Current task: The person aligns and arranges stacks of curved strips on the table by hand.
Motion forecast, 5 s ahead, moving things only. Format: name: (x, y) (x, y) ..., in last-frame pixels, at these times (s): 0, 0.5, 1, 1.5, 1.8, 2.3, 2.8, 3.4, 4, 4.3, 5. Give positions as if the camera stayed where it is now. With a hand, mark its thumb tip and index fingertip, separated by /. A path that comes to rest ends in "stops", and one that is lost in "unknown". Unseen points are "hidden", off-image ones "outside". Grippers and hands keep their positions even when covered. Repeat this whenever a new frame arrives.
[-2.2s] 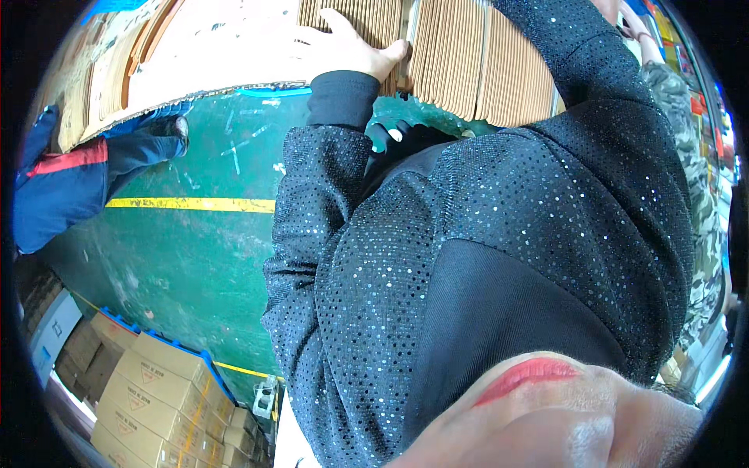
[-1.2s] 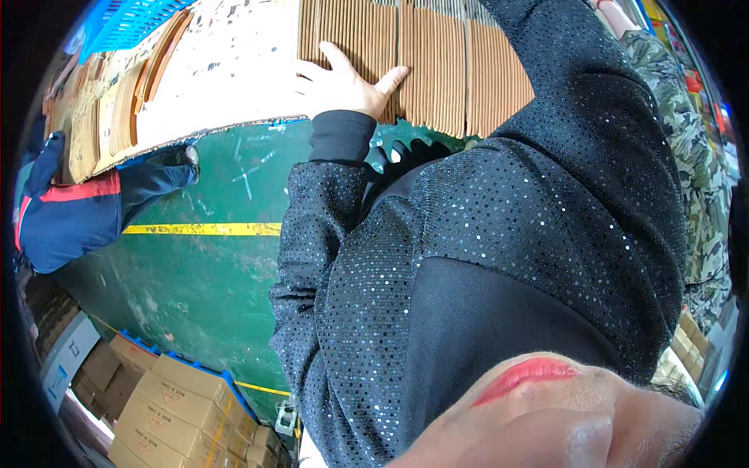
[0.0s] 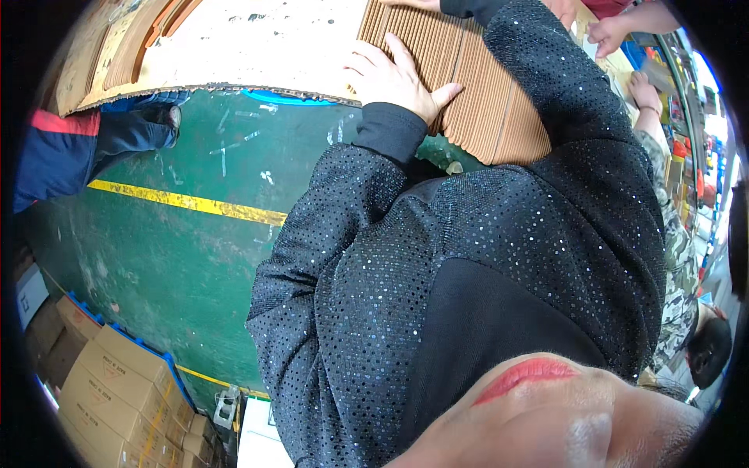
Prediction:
long row of tan strips with gray ends: (462, 76) (486, 119) (470, 106) (450, 107) (461, 103) (508, 94) (552, 76) (544, 125) (532, 102) (526, 98) (514, 77)
left hand: (453, 84)/(383, 29) (463, 80)/(395, 23) (407, 84)/(381, 34) (391, 72)/(401, 46) (380, 52)/(393, 41) (396, 105)/(391, 41) (370, 62)/(399, 47) (493, 7)/outside (492, 22)/(499, 2) (498, 28)/(504, 7) (493, 10)/(499, 4)
right hand: (386, 1)/outside (372, 24)/(349, 4) (368, 32)/(351, 19) (410, 44)/(392, 18) (418, 51)/(401, 23) (383, 36)/(369, 8) (384, 91)/(396, 64) (378, 71)/(390, 61) (380, 80)/(392, 69) (377, 78)/(390, 67) (378, 81)/(391, 61)

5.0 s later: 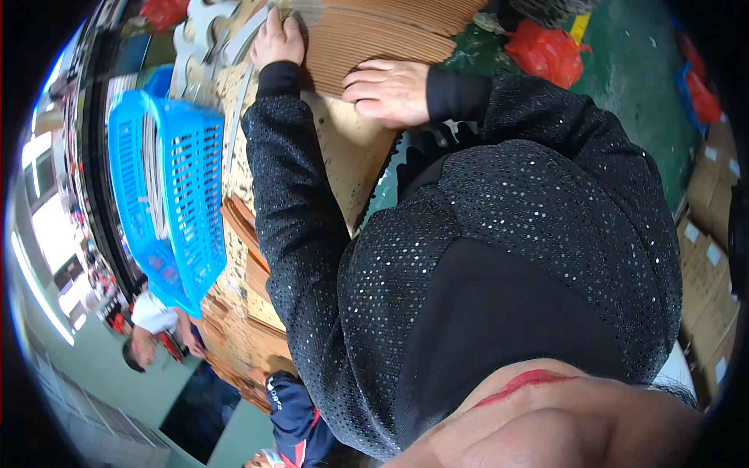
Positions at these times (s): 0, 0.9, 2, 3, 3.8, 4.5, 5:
long row of tan strips with gray ends: (369, 35) (362, 52) (381, 14) (357, 55) stops
small stack of orange-tan curved strips: (242, 228) (242, 228) (242, 228) (242, 228) (242, 228) (242, 228) (264, 261)
small stack of gray curved pieces: (243, 37) hidden hidden hidden (282, 90) (272, 124) hidden
left hand: (291, 18)/(281, 12) (348, 74)/(326, 54) (349, 72)/(326, 63) (345, 87)/(328, 84) (361, 73)/(344, 75) (357, 107)/(338, 101) (319, 258)/(285, 277)
right hand: (380, 117)/(361, 108) (460, 37)/(466, 26) (374, 86)/(375, 79) (259, 25)/(244, 19) (303, 74)/(267, 80) (279, 119)/(244, 123) (267, 185)/(240, 218)

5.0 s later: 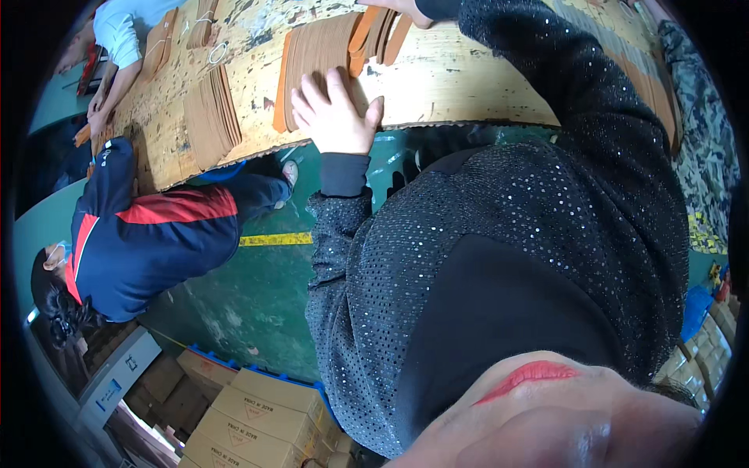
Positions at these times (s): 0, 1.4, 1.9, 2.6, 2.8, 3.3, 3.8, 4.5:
small stack of orange-tan curved strips: (379, 33) (347, 46) (348, 47) (348, 52) (363, 48) (387, 47) (385, 51) (389, 54)
left hand: (370, 101)/(331, 72) (374, 72)/(367, 64) (381, 68)/(374, 58) (362, 62)/(359, 60) (369, 66)/(363, 64) (372, 70)/(371, 59) (373, 74)/(368, 63) (377, 78)/(371, 66)
right hand: (419, 20)/(363, 1) (393, 40)/(394, 35) (358, 18)/(337, 19) (387, 29)/(354, 20) (385, 32)/(350, 21) (397, 33)/(383, 27) (392, 34)/(380, 29) (393, 41)/(372, 35)

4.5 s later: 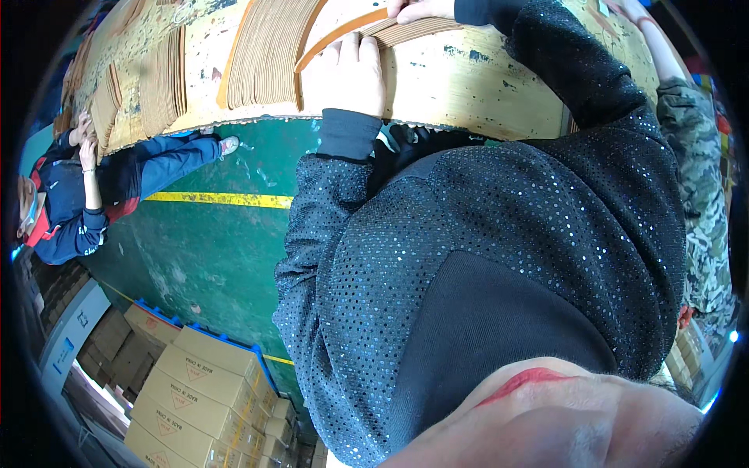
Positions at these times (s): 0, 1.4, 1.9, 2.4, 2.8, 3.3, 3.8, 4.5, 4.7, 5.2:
small stack of orange-tan curved strips: (392, 28) (402, 31) (408, 20) (361, 17) (384, 9) (397, 17) (392, 17) (391, 17) (389, 14) (401, 19)
left hand: (369, 52)/(366, 37) (380, 57)/(379, 34) (387, 33)/(374, 26) (356, 39)/(345, 14) (363, 40)/(355, 10) (369, 46)/(363, 17) (367, 48)/(358, 18) (365, 48)/(359, 21) (361, 41)/(354, 16) (366, 42)/(362, 18)
right hand: (399, 12)/(376, 0) (410, 4)/(400, 1) (390, 14)/(368, 5) (393, 15)/outside outside unknown

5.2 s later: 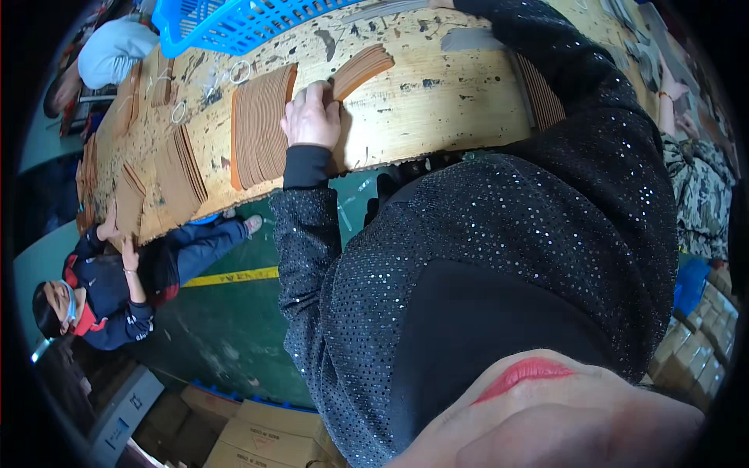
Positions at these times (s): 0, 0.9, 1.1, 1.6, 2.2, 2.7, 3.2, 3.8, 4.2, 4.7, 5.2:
small stack of orange-tan curved strips: (355, 74) (353, 87) (360, 98) (343, 105) (346, 103) (351, 98) stops
bunch of thin gray strips: (392, 9) hidden hidden hidden hidden hidden hidden outside (406, 4) hidden hidden
thin stack of gray and tan strips: hidden (355, 113) hidden hidden hidden hidden hidden (400, 89) (394, 92) (371, 104) (378, 107)
left hand: (333, 104)/(323, 84) (341, 112)/(330, 90) (346, 129)/(337, 103) (287, 140)/(287, 128) (366, 138)/(354, 112) (364, 136)/(350, 112) (364, 135)/(358, 118) (359, 134)/(350, 122) (357, 137)/(352, 119) (365, 130)/(359, 121) (368, 131)/(360, 118)
right hand: outside (369, 103)/(357, 95) (377, 128)/(366, 117) (379, 107)/(366, 103) (378, 106)/(369, 103) (382, 107)/(372, 104) (373, 113)/(371, 104) outside outside (385, 94)/(375, 93) (384, 99)/(378, 93)

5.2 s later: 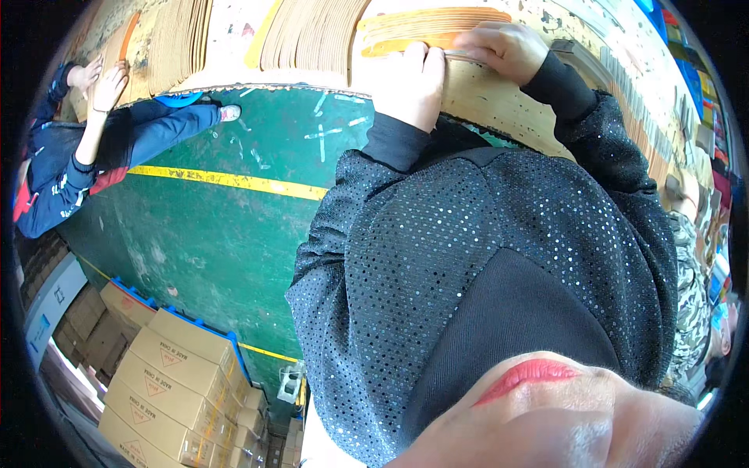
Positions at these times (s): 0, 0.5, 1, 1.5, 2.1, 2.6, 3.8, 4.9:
thin stack of gray and tan strips: (456, 55) (456, 63) (450, 61) (477, 62) (469, 60) (444, 62) (451, 56) (446, 54)
left hand: (435, 72)/(434, 55) (431, 74)/(435, 57) (431, 76)/(429, 53) (420, 76)/(430, 55) (421, 71)/(437, 57) (426, 78)/(433, 60) (425, 76)/(432, 55) (424, 72)/(431, 54)
right hand: (465, 52)/(460, 43) (461, 46)/(469, 42) (451, 54)/(443, 50) (502, 0)/(503, 0) (512, 18)/(511, 19) (470, 56)/(462, 50) (470, 46)/(462, 40) (477, 43)/(474, 34)

